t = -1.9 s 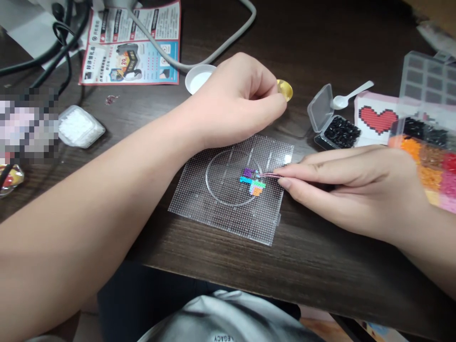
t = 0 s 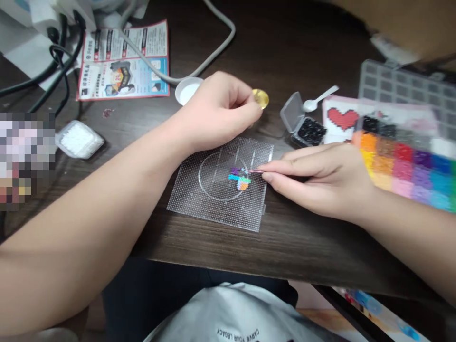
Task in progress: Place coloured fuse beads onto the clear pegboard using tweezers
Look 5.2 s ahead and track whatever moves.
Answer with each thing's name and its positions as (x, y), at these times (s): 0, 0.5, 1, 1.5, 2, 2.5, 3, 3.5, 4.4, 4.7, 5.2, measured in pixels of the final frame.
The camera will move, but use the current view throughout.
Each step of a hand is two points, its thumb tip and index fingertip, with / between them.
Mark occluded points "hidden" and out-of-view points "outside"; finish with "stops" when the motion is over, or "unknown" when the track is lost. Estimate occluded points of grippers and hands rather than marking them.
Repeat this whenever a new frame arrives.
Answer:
pink metal tweezers: (266, 172) outside outside outside outside outside outside outside (266, 176) stops
left hand: (257, 109)/(245, 132) (252, 113)/(240, 130) (252, 112)/(239, 125) (250, 110)/(240, 124) (254, 114)/(240, 128) (249, 114)/(241, 130) (249, 113)/(241, 129) (249, 112)/(242, 130) (253, 109)/(246, 133) stops
right hand: (265, 174)/(249, 176) (441, 206)/(426, 193) outside outside/(443, 217) outside/(454, 226) (447, 219)/(432, 210) (455, 227)/(449, 212) outside/(451, 220) (266, 180)/(249, 180) (262, 174)/(249, 177) (262, 172)/(247, 175)

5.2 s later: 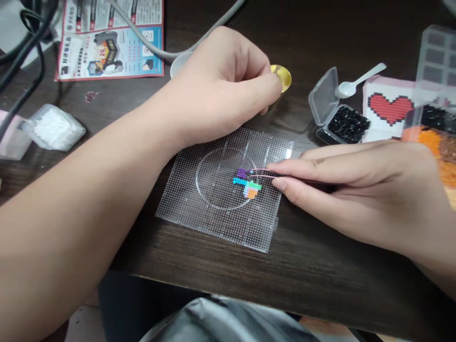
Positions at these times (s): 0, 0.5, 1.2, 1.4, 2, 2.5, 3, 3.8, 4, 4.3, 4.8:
left hand: (275, 87)/(263, 117) (268, 92)/(265, 114) (265, 92)/(264, 114) (267, 94)/(265, 115) (267, 88)/(264, 115) (268, 86)/(264, 113) (267, 86)/(263, 113) (263, 88)/(263, 114) stops
right hand: (279, 175)/(257, 177) (279, 177)/(258, 182) (280, 179)/(259, 185) (282, 177)/(260, 186) (280, 179)/(259, 185) (280, 178)/(258, 182) (281, 178)/(259, 184) (282, 177)/(257, 187) (280, 179)/(256, 184) (281, 180)/(256, 190) (280, 180)/(256, 181)

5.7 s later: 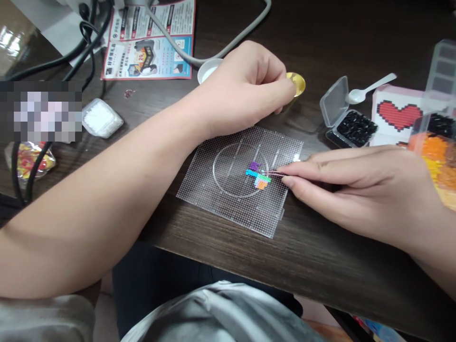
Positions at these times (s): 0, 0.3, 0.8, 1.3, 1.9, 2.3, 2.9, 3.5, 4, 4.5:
pink metal tweezers: (289, 175) (290, 174) (290, 173) (290, 174) (288, 174) (289, 172) outside outside outside (325, 164)
left hand: (279, 93)/(279, 115) (281, 92)/(279, 115) (284, 94)/(277, 115) (278, 96)/(277, 116) (276, 98)/(276, 117) (284, 92)/(276, 114) (282, 96)/(268, 113) (282, 94)/(266, 111) (280, 98)/(269, 114) (281, 93)/(270, 113)
right hand: (291, 173)/(267, 183) (290, 174)/(266, 185) (290, 175)/(268, 175) (288, 173)/(269, 179) (287, 173)/(266, 181) (290, 172)/(268, 177) outside outside outside (288, 166)/(319, 202)

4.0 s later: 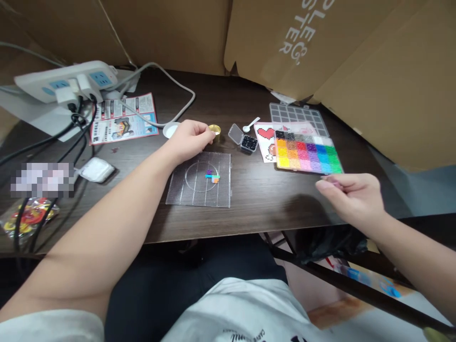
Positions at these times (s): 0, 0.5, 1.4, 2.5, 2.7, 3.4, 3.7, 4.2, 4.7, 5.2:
pink metal tweezers: (329, 181) (236, 161) (224, 174) stops
right hand: (310, 182)/(342, 201) (223, 167)/(242, 179) (216, 178)/(215, 181) (215, 180)/(213, 183) (215, 182)/(213, 183) (214, 182)/(218, 182) (215, 180)/(219, 180) (214, 180)/(220, 181) (216, 181)/(216, 181) (216, 181)/(220, 178)

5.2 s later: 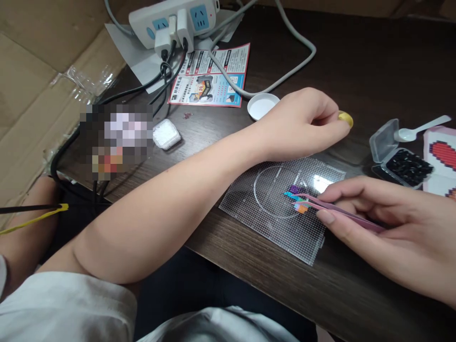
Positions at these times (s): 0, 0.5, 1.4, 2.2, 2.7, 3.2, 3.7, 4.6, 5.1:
pink metal tweezers: (336, 211) (337, 209) (337, 207) (339, 210) (335, 210) (327, 208) (334, 207) outside outside
left hand: (344, 120)/(314, 138) (339, 120)/(319, 138) (333, 127)/(314, 140) (339, 121)/(316, 144) (349, 123)/(326, 147) (340, 119)/(327, 146) (340, 123)/(326, 145) (331, 128)/(316, 143) (331, 126)/(316, 141)

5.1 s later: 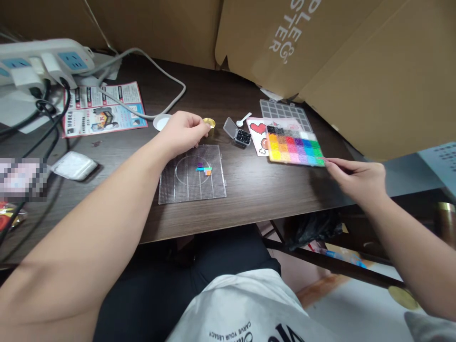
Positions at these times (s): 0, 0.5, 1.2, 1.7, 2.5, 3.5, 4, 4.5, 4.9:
pink metal tweezers: (335, 164) (332, 164) (333, 172) (250, 171) (223, 170) stops
left hand: (206, 129)/(204, 138) (207, 129)/(204, 139) (207, 130)/(204, 138) (213, 127)/(199, 139) (208, 127)/(203, 139) (199, 126)/(206, 131) (199, 123)/(207, 129) (201, 125)/(208, 131) (198, 130)/(204, 126)
right hand: (325, 168)/(324, 164) (320, 166)/(320, 168) (317, 167)/(325, 172) (238, 177)/(244, 181) (215, 173)/(208, 175) stops

